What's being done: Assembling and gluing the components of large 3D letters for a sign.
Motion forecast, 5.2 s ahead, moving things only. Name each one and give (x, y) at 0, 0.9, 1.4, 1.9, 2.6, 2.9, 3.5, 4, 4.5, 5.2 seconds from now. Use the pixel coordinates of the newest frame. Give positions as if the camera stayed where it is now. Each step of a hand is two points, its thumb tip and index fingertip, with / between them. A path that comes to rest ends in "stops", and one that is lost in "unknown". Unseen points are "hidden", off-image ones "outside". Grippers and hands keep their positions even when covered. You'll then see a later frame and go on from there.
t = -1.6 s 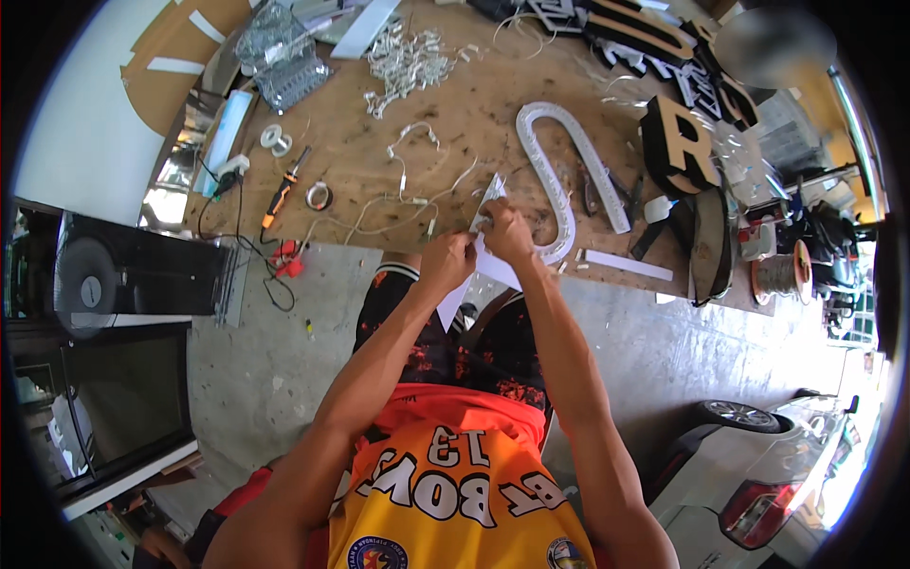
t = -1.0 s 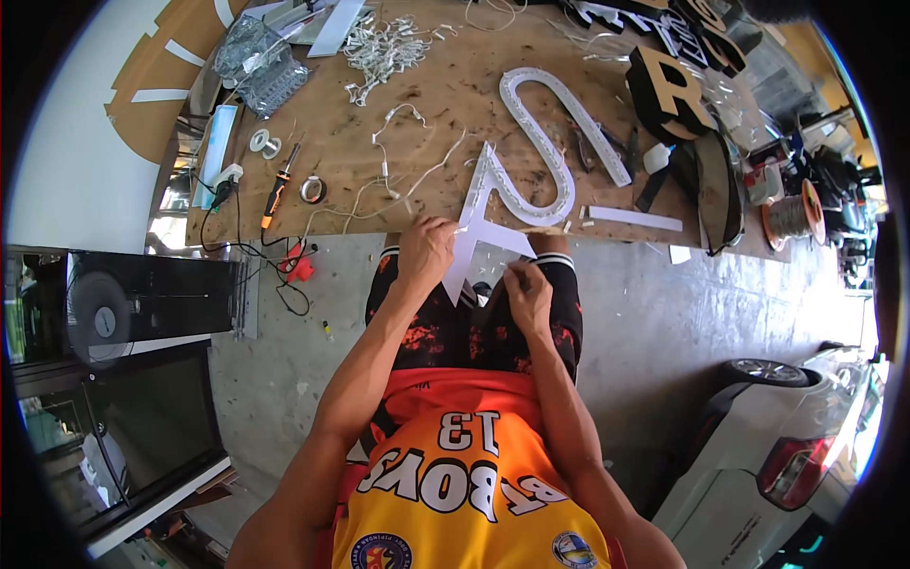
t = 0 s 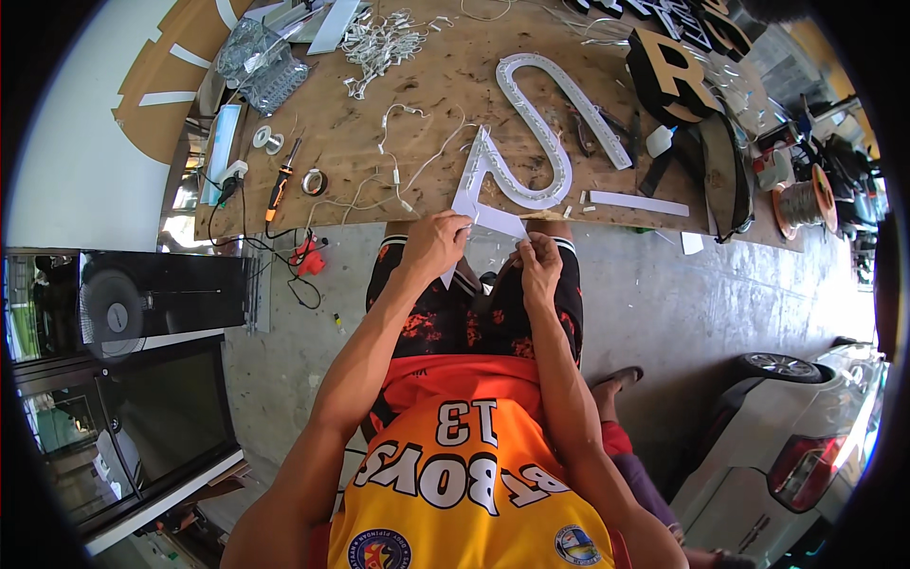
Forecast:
string of small white LED strips on thin wire: (395, 174) (398, 178) (385, 191) (393, 189) (404, 190) stops
left hand: (468, 231)/(469, 221) (459, 222)/(457, 218) (443, 215)/(443, 218) (455, 222)/(450, 226) (473, 210)/(468, 216) stops
right hand: (523, 239)/(526, 236) (487, 210)/(485, 217) (459, 219)/(462, 232) (510, 249)/(513, 250) (486, 187)/(489, 193) (489, 184)/(486, 185) (483, 194)/(484, 184) stops

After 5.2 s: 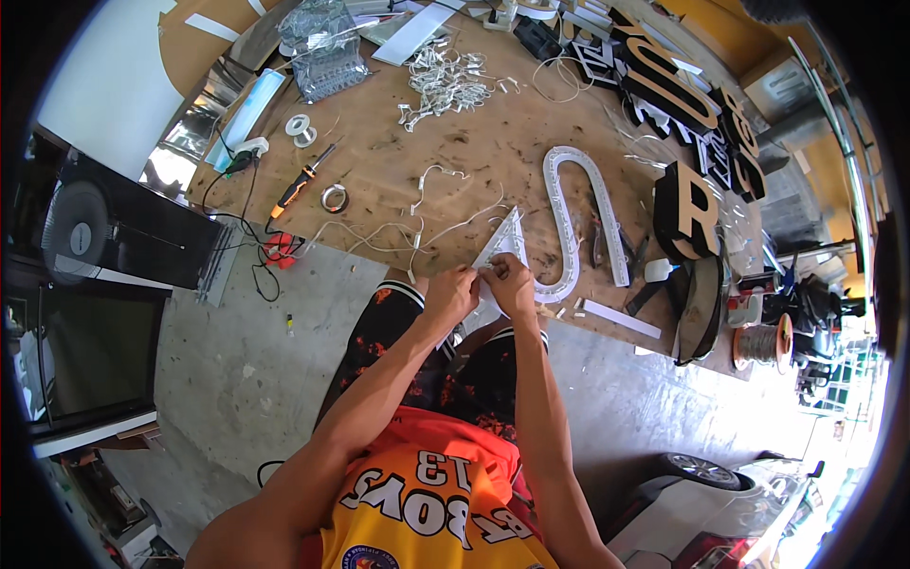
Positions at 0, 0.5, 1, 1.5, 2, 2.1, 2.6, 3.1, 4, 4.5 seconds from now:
white S-curved sign letter panel: (569, 249) (569, 249) (569, 249) (569, 249) (574, 268) (571, 264) (555, 268) (540, 305) (528, 343) (542, 349)
string of small white LED strips on thin wire: (417, 239) (421, 235) (407, 241) (404, 260) (409, 251) (411, 244) (406, 247) (414, 230) (443, 222) (480, 220)
left hand: (476, 281)/(472, 281) (473, 282)/(475, 276) (448, 299)/(458, 280) (445, 302)/(441, 289) (461, 308)/(444, 290) (451, 303)/(435, 286) (428, 303)/(417, 287) (397, 288)/(396, 269) (436, 209)/(428, 207) (484, 209)/(486, 194)
right hand: (484, 270)/(495, 263) (483, 271)/(496, 264) (472, 312)/(481, 305) (497, 318)/(489, 325) (501, 319)/(489, 329) (505, 323)/(490, 330) (597, 316)/(603, 313) (587, 377)/(598, 345) (546, 409)/(548, 395) (539, 412)/(543, 404)

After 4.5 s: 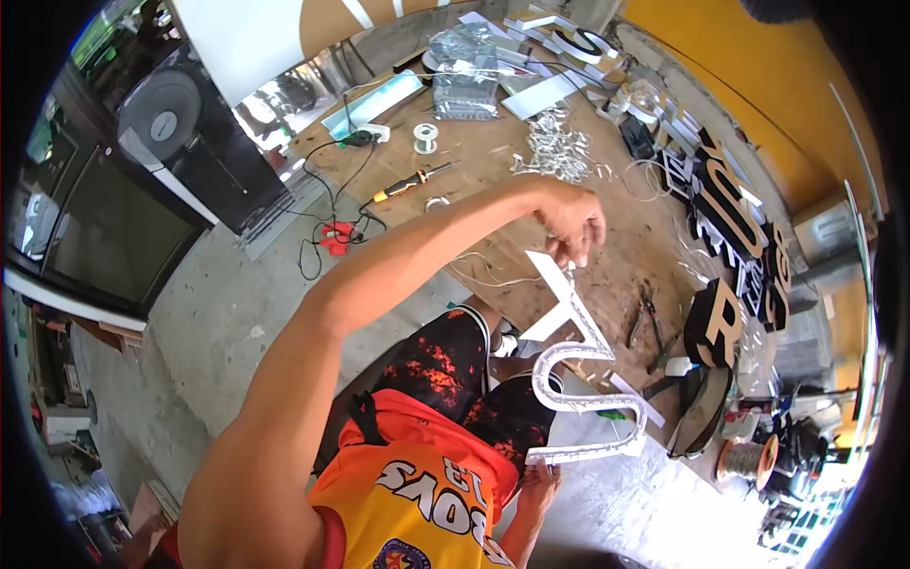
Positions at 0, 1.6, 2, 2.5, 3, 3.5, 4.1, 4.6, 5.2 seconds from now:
string of small white LED strips on thin wire: (569, 270) (525, 310) (524, 313) (526, 312) (525, 312) (526, 312) (525, 311) (532, 308) (532, 324)
left hand: (577, 262)/(578, 252) (465, 357)/(468, 335) (468, 350)/(474, 326) (470, 347)/(476, 326) (472, 348)/(477, 326) (471, 343)/(475, 325) (516, 315)/(525, 302) (522, 316)/(524, 307) (521, 328)/(525, 321)
right hand: (542, 460)/(547, 454) (490, 520)/(483, 523) (475, 529)/(467, 532) (478, 537)/(472, 540) (477, 540)/(473, 542) (476, 536)/(474, 538) (483, 539)/(484, 539) (567, 357)/(571, 349) (546, 334)/(552, 321)

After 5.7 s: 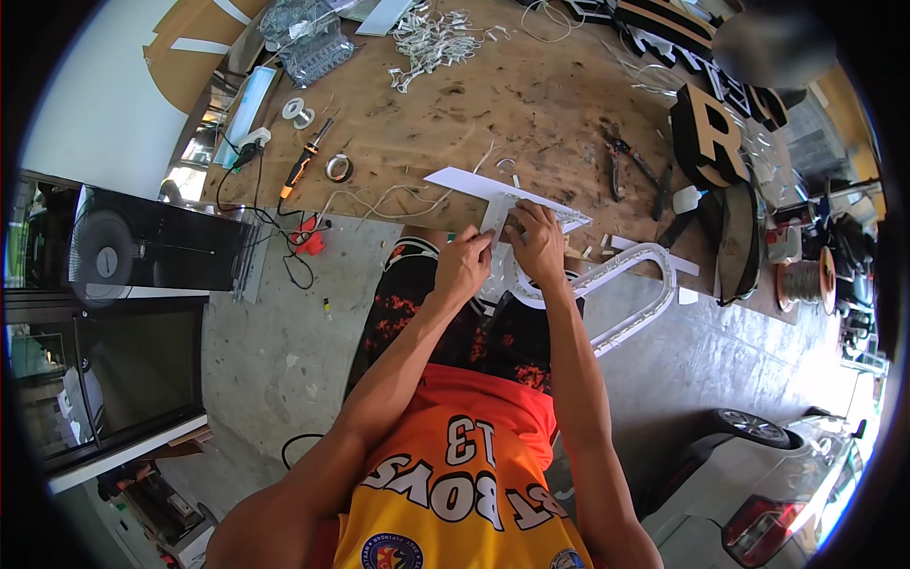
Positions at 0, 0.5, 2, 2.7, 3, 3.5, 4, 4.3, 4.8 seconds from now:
string of small white LED strips on thin wire: (496, 232) (496, 231) (489, 233) (500, 226) (504, 232) (503, 233) (503, 231) (487, 223) (496, 212)
left hand: (487, 247)/(492, 235) (486, 250)/(492, 235) (476, 248)/(479, 240) (480, 233)/(493, 218) (484, 232)/(496, 224) (488, 228)/(497, 222) (490, 226)/(499, 220) (466, 227)/(475, 212) (497, 204)/(500, 195)
right hand: (512, 231)/(515, 210) (506, 228)/(513, 212) (507, 235)/(502, 226) (502, 246)/(501, 231) (499, 250)/(503, 232) (488, 248)/(497, 230) stops

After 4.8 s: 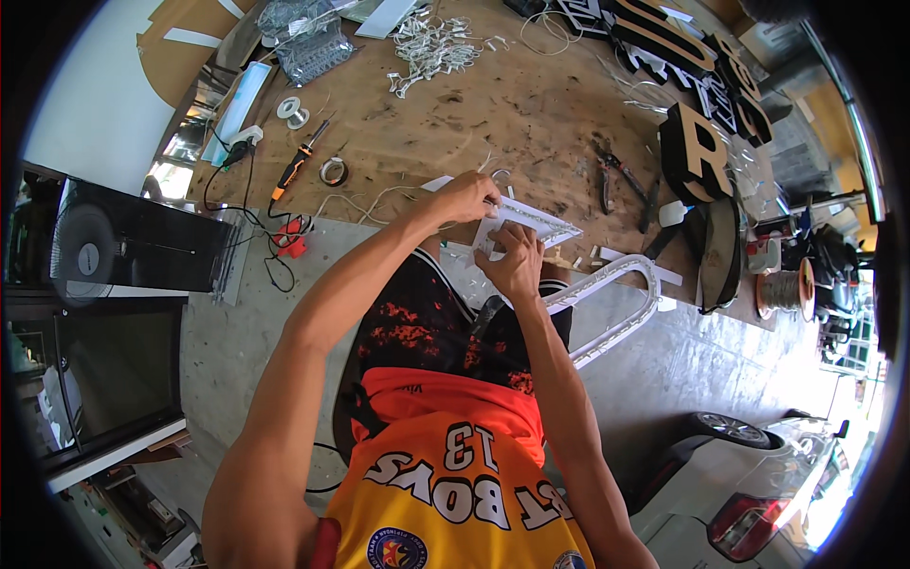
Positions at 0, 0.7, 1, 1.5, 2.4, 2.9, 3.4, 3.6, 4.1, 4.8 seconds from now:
string of small white LED strips on thin wire: (491, 222) (490, 220) (456, 245) (437, 222) (430, 234) (439, 225) stops
left hand: (492, 214)/(494, 205) (489, 206)/(491, 201) (447, 217)/(445, 204) (487, 240)/(478, 239) (482, 231)/(480, 240) (488, 235)/(487, 240) (492, 243)/(481, 247) (492, 246)/(482, 250) stops
right hand: (481, 256)/(493, 237) (481, 256)/(492, 236) (485, 255)/(494, 237) (506, 231)/(504, 226) (499, 228)/(494, 241) (503, 229)/(501, 244) (520, 224)/(513, 214) (504, 229)/(499, 219) (505, 232)/(519, 206) (503, 231)/(519, 200)

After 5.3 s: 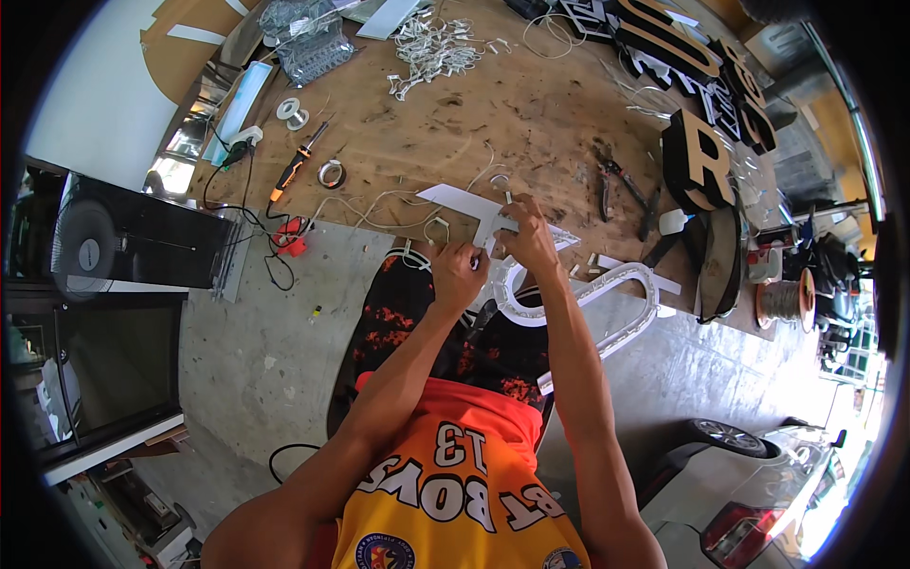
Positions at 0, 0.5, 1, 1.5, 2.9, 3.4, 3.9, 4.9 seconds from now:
string of small white LED strips on thin wire: (434, 229) (435, 229) (435, 228) (435, 229) (435, 229) (435, 228) (432, 244) (440, 261)
left hand: (483, 253)/(475, 259) (483, 253)/(476, 258) (484, 253)/(475, 257) (484, 254)/(476, 258) (483, 253)/(475, 256) (484, 253)/(475, 256) (476, 266)/(469, 262) (452, 281)/(452, 279)

